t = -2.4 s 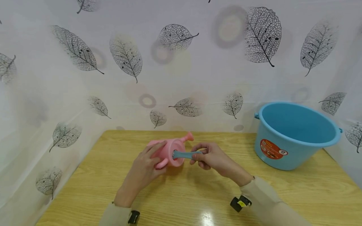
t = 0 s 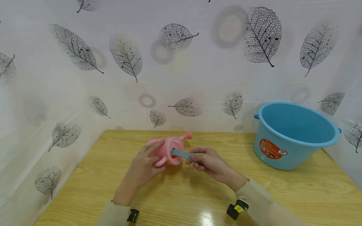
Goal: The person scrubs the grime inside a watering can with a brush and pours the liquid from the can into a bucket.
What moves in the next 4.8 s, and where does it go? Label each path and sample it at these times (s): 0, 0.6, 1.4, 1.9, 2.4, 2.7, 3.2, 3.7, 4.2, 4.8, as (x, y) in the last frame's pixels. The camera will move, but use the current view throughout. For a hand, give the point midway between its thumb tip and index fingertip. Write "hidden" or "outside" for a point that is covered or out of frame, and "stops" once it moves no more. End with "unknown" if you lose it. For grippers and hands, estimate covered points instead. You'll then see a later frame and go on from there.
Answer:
right hand: (188, 156) (187, 156) (182, 156) (179, 157) (178, 156) (177, 156) (180, 156) (186, 156) (189, 156) (184, 156)

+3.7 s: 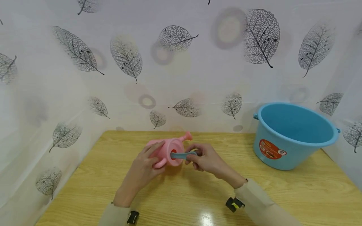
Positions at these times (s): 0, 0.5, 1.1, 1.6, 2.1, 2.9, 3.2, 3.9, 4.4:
blue scrub brush: (182, 156) (185, 156) (181, 156) (179, 156) (178, 155) (180, 155) (181, 155) (178, 154) (175, 154)
right hand: (186, 156) (189, 156) (184, 156) (180, 157) (178, 158) (182, 157) (185, 156) (181, 156) (176, 156)

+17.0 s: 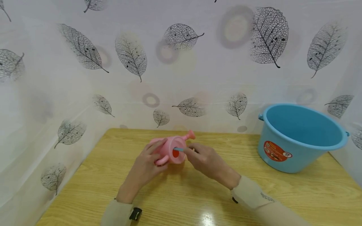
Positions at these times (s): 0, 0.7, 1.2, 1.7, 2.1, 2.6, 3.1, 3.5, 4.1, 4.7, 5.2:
blue scrub brush: (181, 149) (182, 153) (180, 155) (178, 155) (177, 156) (178, 152) (185, 150) (186, 151) (181, 152) (179, 152) (183, 153)
right hand: (185, 152) (188, 153) (182, 157) (182, 156) (182, 157) (182, 155) (190, 149) (194, 151) (183, 153) (180, 153) (189, 154)

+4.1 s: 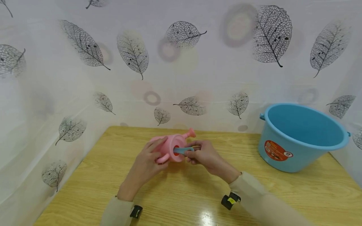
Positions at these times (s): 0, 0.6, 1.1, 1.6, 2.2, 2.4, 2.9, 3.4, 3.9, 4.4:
right hand: (184, 152) (181, 151) (190, 153) (191, 153) (186, 153) (182, 153) (178, 155) (181, 153) (188, 151) (185, 152)

